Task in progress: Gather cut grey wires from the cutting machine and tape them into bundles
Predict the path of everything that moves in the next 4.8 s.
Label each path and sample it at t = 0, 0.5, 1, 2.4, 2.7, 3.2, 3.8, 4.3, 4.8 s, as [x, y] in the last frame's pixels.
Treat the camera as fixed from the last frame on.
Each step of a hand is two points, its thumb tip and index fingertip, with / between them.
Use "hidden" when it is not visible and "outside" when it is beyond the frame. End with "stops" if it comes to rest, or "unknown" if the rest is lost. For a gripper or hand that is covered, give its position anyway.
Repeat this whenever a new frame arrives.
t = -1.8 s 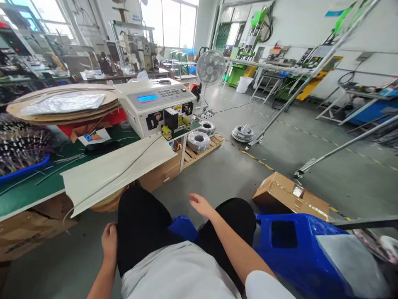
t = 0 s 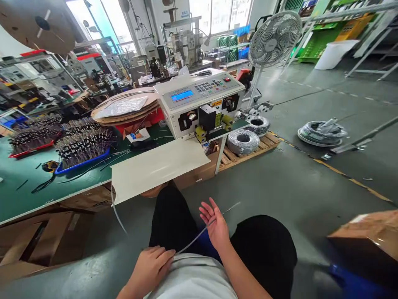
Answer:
bundle of cut grey wires: [177, 252] [183, 236] [185, 225] [183, 235] [182, 235] [194, 228] [185, 231] stops
cut grey wire: hidden [160, 156] [160, 156] [154, 173] [161, 183] hidden hidden hidden hidden
left hand: [170, 258]/[175, 252] [177, 243]/[180, 239] [178, 231]/[181, 227] [171, 183]/[162, 167] [161, 191]/[163, 185] [187, 234]/[189, 225] [173, 234]/[172, 223] [164, 230]/[162, 226] [166, 226]/[167, 223]
right hand: [216, 205]/[210, 198] [227, 213]/[225, 210] [228, 212]/[226, 209] [220, 214]/[217, 212] [220, 211]/[217, 209] [220, 211]/[214, 205] [219, 211]/[217, 212] stops

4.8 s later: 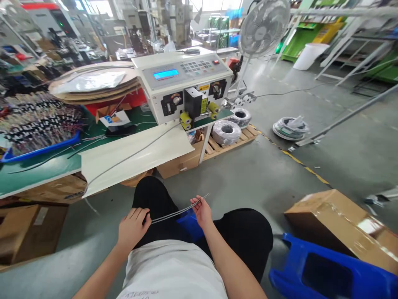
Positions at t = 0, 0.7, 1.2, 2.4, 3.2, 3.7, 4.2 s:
bundle of cut grey wires: [169, 216] [170, 217] [178, 210] [170, 216] [169, 216] [171, 215] [179, 213]
cut grey wire: [127, 158] [138, 167] hidden hidden hidden hidden hidden
cut grey wire: hidden hidden hidden [131, 152] [130, 163] [141, 170] hidden
left hand: [147, 214]/[148, 211] [155, 169]/[149, 157] [170, 217]/[171, 213] [146, 218]/[144, 217] [155, 168]/[148, 150] [145, 174]/[143, 167] [169, 220]/[172, 214]

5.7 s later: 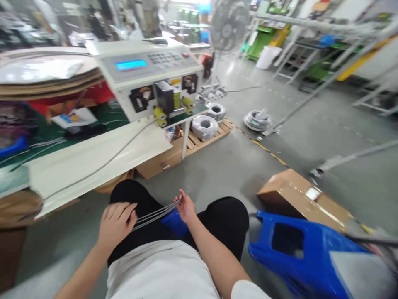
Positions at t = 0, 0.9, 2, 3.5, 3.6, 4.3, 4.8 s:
cut grey wire: [99, 169] [109, 167] hidden hidden hidden hidden hidden
cut grey wire: hidden hidden [115, 139] [112, 167] [112, 167] [133, 207] hidden
left hand: [133, 213]/[137, 205] [122, 179]/[116, 160] [148, 225]/[149, 217] [132, 168]/[125, 152] [130, 168]/[122, 150] [138, 208]/[143, 199] [147, 223]/[151, 215]

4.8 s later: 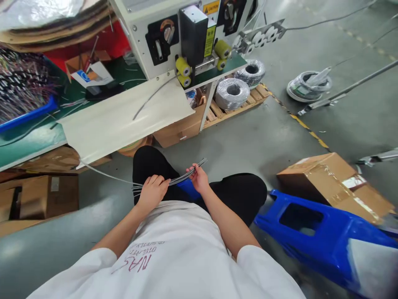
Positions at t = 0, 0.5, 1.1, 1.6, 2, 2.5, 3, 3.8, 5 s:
bundle of cut grey wires: [177, 179] [169, 182] [170, 183] [170, 182] [166, 185] [172, 182] [175, 183] [173, 179] [169, 183]
cut grey wire: [152, 96] [152, 96] [152, 96] [152, 96] [131, 135] [156, 173] hidden hidden hidden
cut grey wire: hidden hidden hidden hidden hidden hidden [150, 100] [150, 100] [126, 125]
left hand: [167, 186]/[170, 180] [148, 189]/[148, 182] [151, 188]/[151, 184] [153, 166]/[155, 157] [151, 136]/[137, 116] [159, 176]/[158, 172] [169, 190]/[168, 188] [153, 191]/[156, 181] [147, 136]/[133, 115]

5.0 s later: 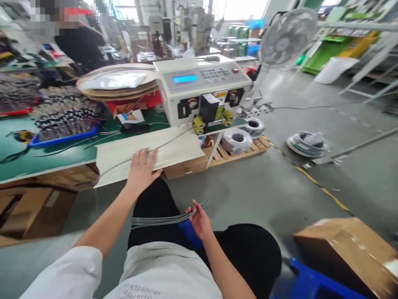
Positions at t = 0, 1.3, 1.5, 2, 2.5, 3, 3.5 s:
cut grey wire: hidden [143, 155] [143, 155] [143, 155] [143, 155] [138, 157] [147, 184]
left hand: [160, 168]/[154, 149] [152, 224]/[155, 215] [144, 223]/[149, 213] [155, 221]/[154, 219] [158, 178]/[159, 165] [161, 161]/[152, 143] [150, 188]/[156, 179]

